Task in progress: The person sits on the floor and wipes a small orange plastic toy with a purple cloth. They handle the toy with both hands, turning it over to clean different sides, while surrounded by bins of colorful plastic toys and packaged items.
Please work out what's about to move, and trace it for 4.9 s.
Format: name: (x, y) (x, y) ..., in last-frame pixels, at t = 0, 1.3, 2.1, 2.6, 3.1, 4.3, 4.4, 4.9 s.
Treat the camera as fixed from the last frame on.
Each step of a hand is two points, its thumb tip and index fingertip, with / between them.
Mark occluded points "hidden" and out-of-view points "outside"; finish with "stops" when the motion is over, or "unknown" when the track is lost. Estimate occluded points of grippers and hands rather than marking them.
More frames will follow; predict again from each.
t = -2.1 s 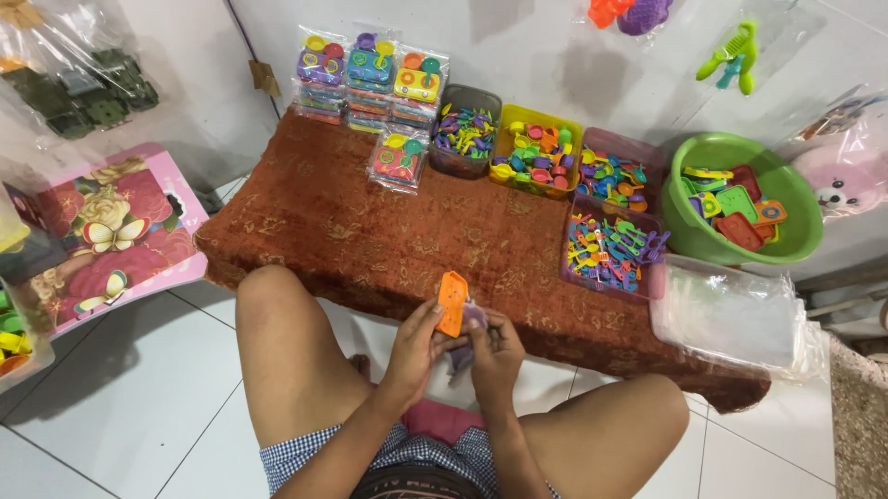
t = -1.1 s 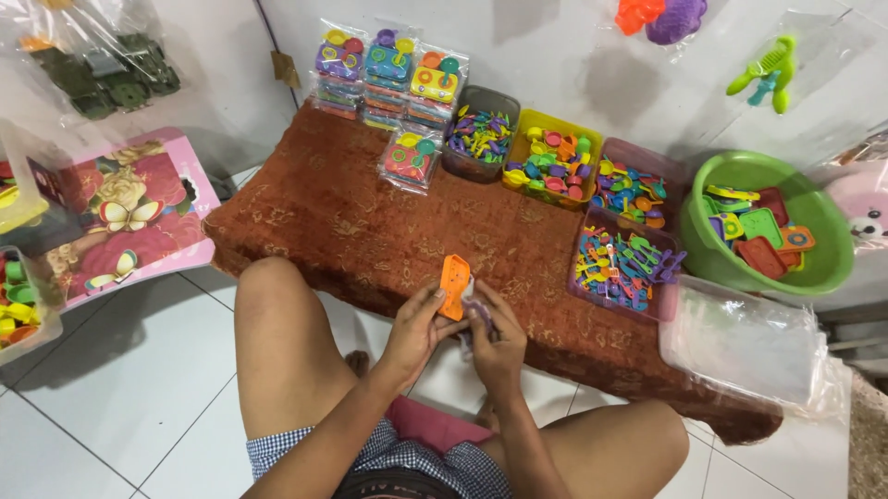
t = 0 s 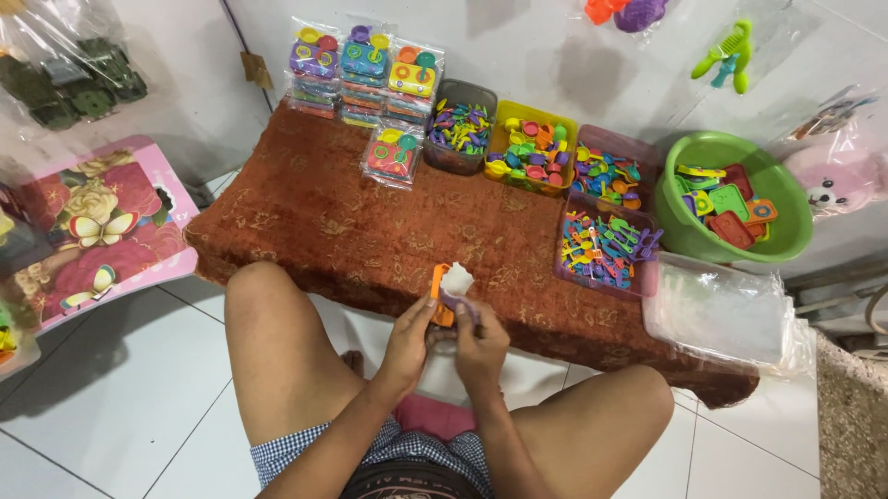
orange plastic toy stove: (441, 294) (438, 299) (479, 204) (466, 201) (464, 187) (465, 201) stops
purple cloth: (459, 297) (452, 319) (486, 244) (473, 237) (476, 232) (533, 217) (520, 226) (506, 237)
left hand: (436, 304)/(441, 288) (437, 309)/(446, 288) (470, 217)/(478, 192) (458, 211)/(461, 189) (463, 195)/(460, 182) (453, 197)/(461, 201) stops
right hand: (456, 305)/(450, 302) (443, 308)/(445, 296) (480, 217)/(487, 205) (476, 208)/(488, 203) (475, 219)/(475, 210) (518, 201)/(535, 208) (517, 210)/(535, 212) (498, 222)/(522, 235)

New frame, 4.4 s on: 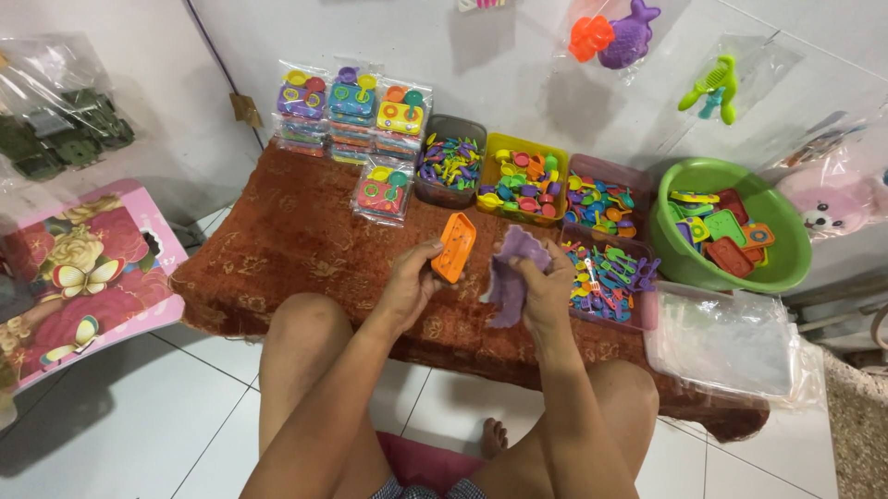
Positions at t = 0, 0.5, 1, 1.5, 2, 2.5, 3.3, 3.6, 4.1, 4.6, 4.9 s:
orange plastic toy stove: (455, 247) (453, 244) (448, 247) (450, 241) (442, 238) (444, 245) (432, 254) (442, 253) (436, 262) (449, 263) (447, 263)
purple cloth: (512, 274) (497, 291) (473, 299) (465, 302) (463, 310) (467, 308) (444, 328) (450, 303) (438, 308) (437, 322) (436, 315)
left hand: (440, 244)/(452, 247) (439, 243)/(454, 241) (440, 260)/(448, 233) (447, 259)/(448, 226) (439, 261)/(438, 220) (438, 265)/(443, 225) (428, 277)/(437, 236) (424, 239)/(444, 225) (418, 251)/(442, 241) (438, 247)/(465, 241) (430, 247)/(452, 250)
right hand: (509, 258)/(527, 259) (488, 275)/(514, 289) (463, 276)/(469, 267) (470, 277)/(462, 266) (460, 281)/(448, 264) (466, 283)/(452, 271) (433, 296)/(433, 289) (453, 286)/(450, 287) (452, 283)/(445, 275) (443, 290)/(436, 284) (434, 296)/(426, 290)

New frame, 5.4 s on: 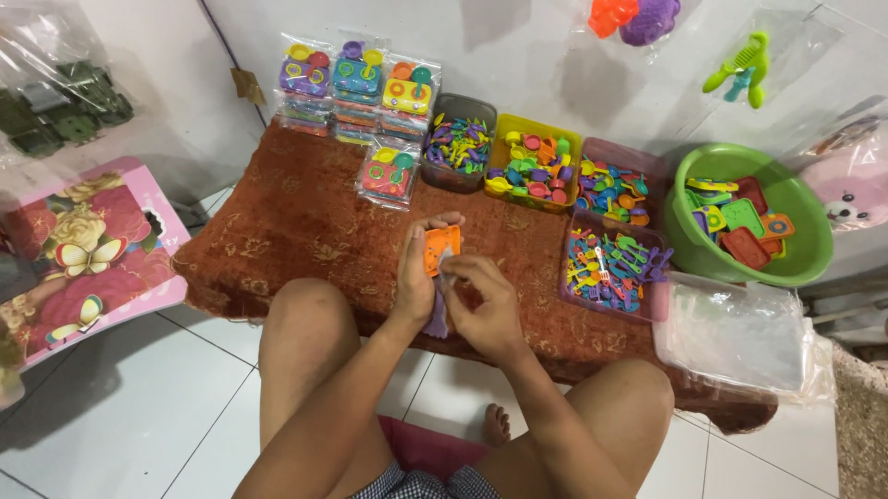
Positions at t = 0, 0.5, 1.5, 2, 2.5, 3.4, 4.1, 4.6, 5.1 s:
purple cloth: (438, 308) (441, 299) (449, 298) (459, 293) (460, 300) (451, 300) (453, 307) (457, 293) (447, 298)
left hand: (417, 229)/(443, 229) (416, 228)/(437, 229) (414, 231)/(441, 220) (414, 233)/(450, 219) (429, 235)/(459, 219) (403, 245)/(419, 208) (430, 256)/(440, 221) (435, 262)/(415, 213) (407, 227)/(431, 208)
right hand: (441, 284)/(439, 269) (436, 292)/(440, 263) (459, 278)/(450, 279) (452, 284)/(444, 286) (448, 291)/(442, 293) (475, 268)/(476, 263) (450, 283)/(449, 281) (445, 284)/(440, 284) (447, 284)/(435, 278)

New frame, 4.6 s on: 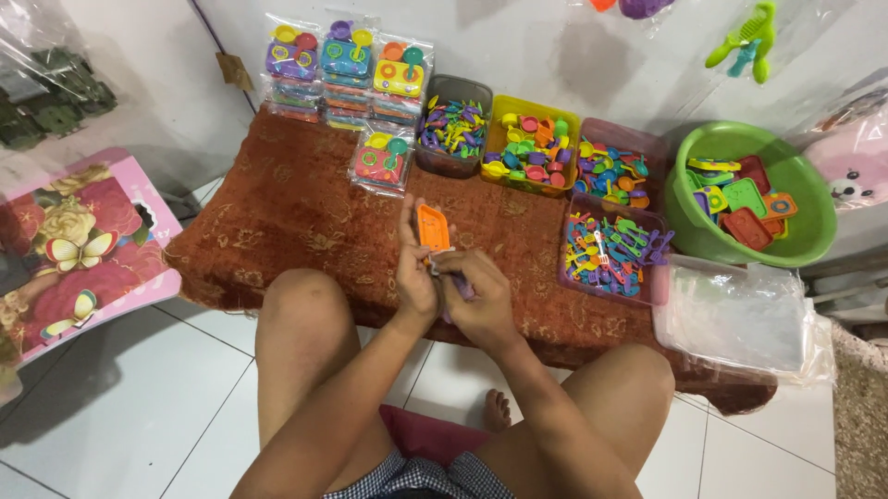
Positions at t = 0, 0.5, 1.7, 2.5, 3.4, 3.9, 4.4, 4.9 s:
purple cloth: (452, 281) (442, 287) (461, 246) (456, 273) (448, 259) (444, 257) (441, 274) (443, 276)
left hand: (429, 250)/(408, 200) (400, 215)/(424, 194) (406, 219)/(425, 190) (417, 237)/(424, 206) (405, 223)/(419, 218) stops
right hand: (440, 272)/(434, 272) (442, 272)/(430, 267) (460, 256)/(453, 244) (464, 250)/(469, 239) (446, 264)/(441, 243) (443, 266)/(447, 241) (438, 263)/(429, 258) (443, 260)/(432, 257)

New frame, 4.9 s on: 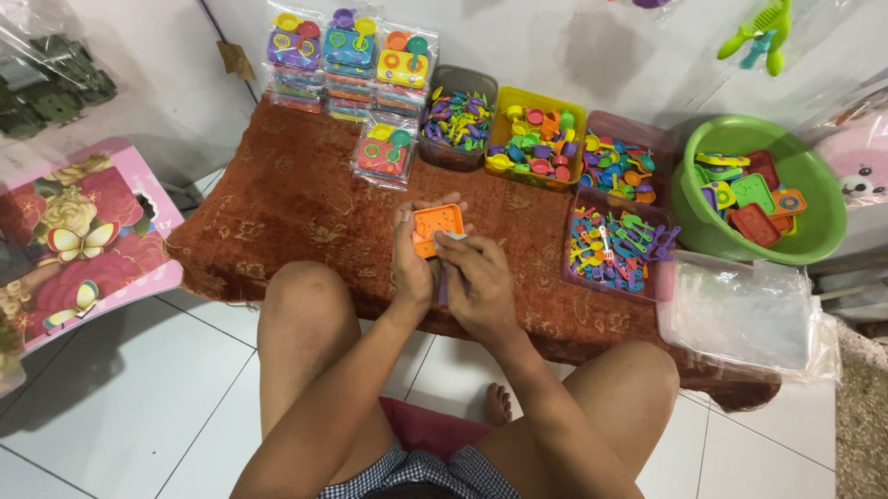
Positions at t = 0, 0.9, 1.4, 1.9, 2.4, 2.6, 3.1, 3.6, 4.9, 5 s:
orange plastic toy stove: (437, 230) (435, 230) (436, 234) (450, 237) (440, 237) (445, 235) (434, 231) (426, 232) (446, 245) (442, 245)
purple cloth: (445, 272) (444, 281) (437, 293) (443, 301) (443, 286) (434, 309) (433, 271) (459, 276) stops
left hand: (408, 215)/(426, 212) (406, 214)/(426, 211) (407, 215)/(440, 207) (428, 214)/(449, 222) (422, 229)/(425, 229) (428, 233)/(431, 230) (418, 237)/(420, 226) (410, 231)/(419, 216) (429, 217)/(461, 215) (425, 216)/(455, 212)
right hand: (446, 255)/(435, 252) (441, 262)/(432, 261) (442, 266)/(430, 266) (451, 261)/(444, 267) (445, 264)/(443, 271) (432, 268)/(430, 273) (435, 269)/(422, 264) (485, 244)/(486, 232) (455, 253)/(449, 246) (470, 245)/(466, 237)

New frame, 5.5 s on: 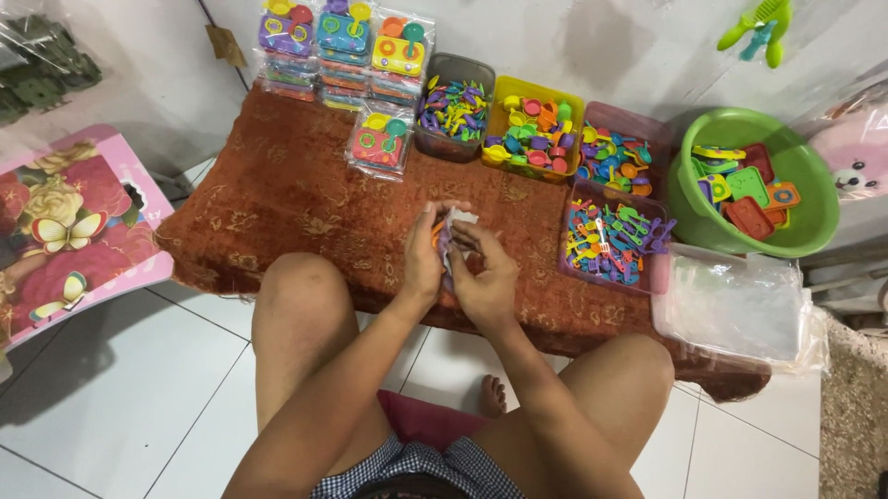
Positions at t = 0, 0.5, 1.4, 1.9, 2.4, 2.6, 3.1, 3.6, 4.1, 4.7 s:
orange plastic toy stove: (438, 238) (443, 242) (421, 225) (419, 224) (459, 175) (461, 158) (483, 165) (504, 160) (505, 181) (514, 159)
purple cloth: (450, 247) (452, 261) (450, 252) (473, 227) (484, 204) (515, 171) (494, 193) (503, 214) (519, 200) (507, 219)
left hand: (433, 206)/(465, 203) (437, 206)/(461, 200) (390, 198)/(414, 189) (391, 199)/(417, 187) (444, 142)/(467, 143) (442, 137)/(464, 125) (478, 157)/(498, 129) (508, 152)/(513, 135) (516, 158)/(512, 158) (524, 172)/(513, 137)
right hand: (450, 246)/(453, 222) (455, 246)/(450, 229) (446, 258)/(458, 236) (478, 213)/(486, 205) (492, 168)/(492, 160) (529, 146)/(531, 141) (496, 160)/(508, 136) (511, 172)/(517, 164) (511, 166)/(516, 154) (503, 185)/(514, 174)

